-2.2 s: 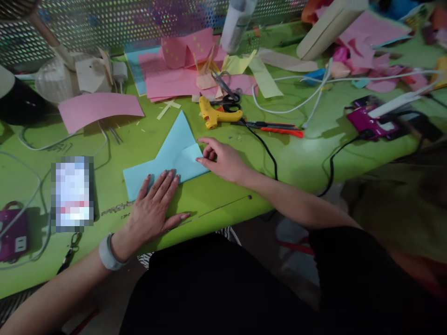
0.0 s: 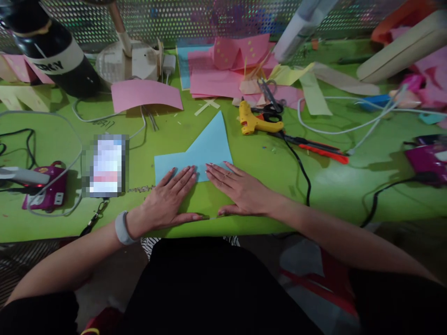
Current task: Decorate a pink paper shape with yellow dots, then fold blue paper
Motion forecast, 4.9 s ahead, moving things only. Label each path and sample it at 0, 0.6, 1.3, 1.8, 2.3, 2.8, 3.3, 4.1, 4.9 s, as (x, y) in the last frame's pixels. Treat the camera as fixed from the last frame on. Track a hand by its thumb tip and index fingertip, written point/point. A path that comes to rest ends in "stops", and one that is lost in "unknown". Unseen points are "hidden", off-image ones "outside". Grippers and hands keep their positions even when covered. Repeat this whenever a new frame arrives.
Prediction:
orange and black utility knife: (318, 150) (318, 150) (318, 150) (318, 150) (318, 150) (318, 150) (318, 150) (311, 138) (287, 144)
left hand: (199, 219)/(197, 175) (180, 224)/(176, 179) (179, 221)/(177, 177) (202, 179)/(185, 182) (213, 182)/(197, 186) (194, 186)/(177, 191) unknown
right hand: (216, 215)/(205, 174) (190, 180)/(208, 187) (221, 180)/(243, 179) (211, 183)/(231, 181) (208, 186)/(229, 182) (210, 184)/(229, 183) (210, 183)/(228, 181) (316, 139)/(312, 133) (286, 145)/(290, 140)

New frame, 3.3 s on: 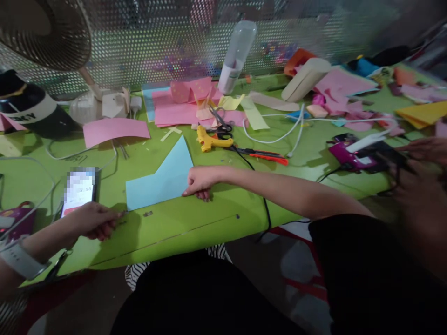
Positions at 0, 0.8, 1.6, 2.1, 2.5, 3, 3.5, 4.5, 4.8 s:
orange and black utility knife: (264, 155) (257, 151) (236, 160) (223, 163) (227, 174) (225, 182) (226, 186) (219, 194) (218, 195)
right hand: (180, 202)/(196, 198) (261, 152)/(258, 147) (236, 161)/(240, 156) (218, 163)/(229, 162) (220, 176)/(231, 173) (216, 185)/(226, 181) (220, 189)/(226, 184) (214, 197)/(219, 193) (211, 198)/(217, 193)

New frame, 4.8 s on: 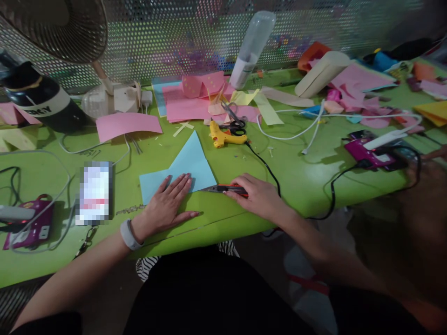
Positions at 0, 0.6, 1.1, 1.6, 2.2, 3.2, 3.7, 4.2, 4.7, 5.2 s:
light blue folded paper triangle: (191, 164) (191, 164) (187, 165) (188, 169) (188, 171) (187, 172) (185, 171) (187, 166) (184, 172) (184, 172)
light blue paper strip: hidden hidden hidden hidden hidden hidden hidden (165, 182) (170, 159) (147, 140)
orange and black utility knife: (233, 190) (222, 192) (220, 195) (215, 195) (209, 197) (198, 202) (184, 201) (217, 174) (249, 166) (245, 166)
left hand: (196, 215)/(195, 180) (197, 218)/(195, 180) (178, 201)/(181, 184) (158, 192)/(166, 186) (158, 191)/(167, 186) (158, 192)/(166, 186) (158, 191)/(165, 185) (159, 190)/(159, 170) (146, 172)/(144, 167) (135, 154)/(132, 149)
right hand: (226, 192)/(231, 188) (218, 196)/(223, 191) (216, 201)/(221, 193) (209, 202)/(214, 191) (205, 206)/(208, 193) (192, 209)/(195, 199) (180, 211)/(183, 196) (215, 184)/(218, 172) (249, 170)/(252, 167) (239, 169)/(236, 163)

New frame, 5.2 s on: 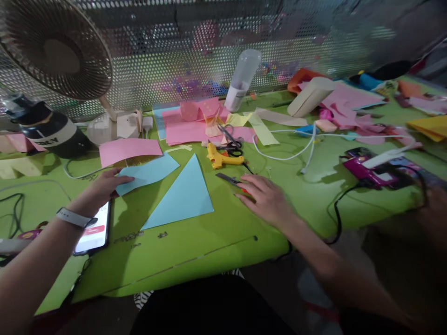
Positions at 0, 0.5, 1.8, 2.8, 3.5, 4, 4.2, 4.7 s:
light blue folded paper triangle: (185, 197) (185, 197) (185, 212) (173, 185) (179, 202) (174, 205) stops
orange and black utility knife: (246, 189) (256, 193) stops
left hand: (137, 180)/(134, 174) (137, 170)/(122, 157) (177, 246)/(186, 211) (168, 227)/(168, 229) (153, 232)/(162, 226) (158, 236)/(160, 228) (164, 232)/(163, 229) (162, 228)/(172, 217)
right hand: (239, 193)/(237, 187) (211, 208)/(206, 190) (185, 225)/(175, 196) (190, 200)/(200, 199) (180, 237)/(176, 231) (191, 219)/(189, 220) (190, 219)/(192, 220) (191, 214)/(195, 215)

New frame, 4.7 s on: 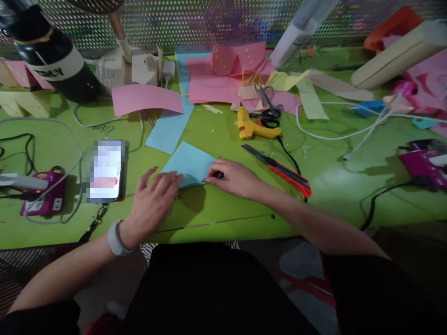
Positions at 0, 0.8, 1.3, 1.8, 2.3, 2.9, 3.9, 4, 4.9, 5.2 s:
left hand: (174, 189)/(186, 180) (205, 220)/(198, 180) (183, 188)/(178, 186) (179, 184)/(174, 185) (178, 182)/(176, 180) (207, 213)/(199, 174) (206, 214)/(203, 175) (206, 214)/(204, 175) (204, 213)/(205, 178) (207, 215)/(202, 175)
right hand: (205, 180)/(209, 182) (206, 180)/(209, 181) (204, 180)/(209, 181) (203, 179)/(209, 180) (203, 179)/(210, 181) (203, 179)/(209, 181) (220, 178)/(226, 177) (226, 176)/(232, 175) (209, 220)/(200, 181) (210, 216)/(203, 178)

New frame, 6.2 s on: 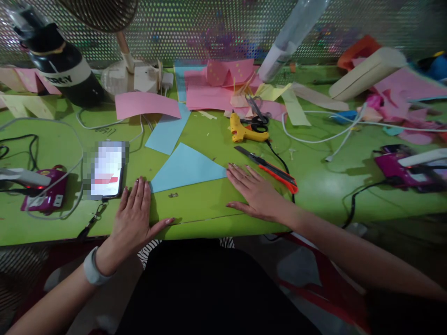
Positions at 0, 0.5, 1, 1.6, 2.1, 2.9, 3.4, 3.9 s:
light blue folded paper triangle: (185, 170) (185, 169) (185, 168) (189, 160) (187, 161) (186, 169) (190, 169) (192, 167)
left hand: (173, 222)/(152, 181) (171, 221)/(152, 182) (169, 223)/(151, 183) (213, 180)/(200, 190) (211, 186)/(196, 193) (156, 197)/(140, 210) (142, 200)/(129, 221) (173, 194)/(176, 187)
right hand: (227, 206)/(226, 171) (184, 191)/(203, 195) (203, 186)/(223, 185) (208, 184)/(228, 184) (207, 185)/(228, 185) (225, 181)/(246, 180) (236, 173)/(255, 175) (234, 163)/(231, 163)

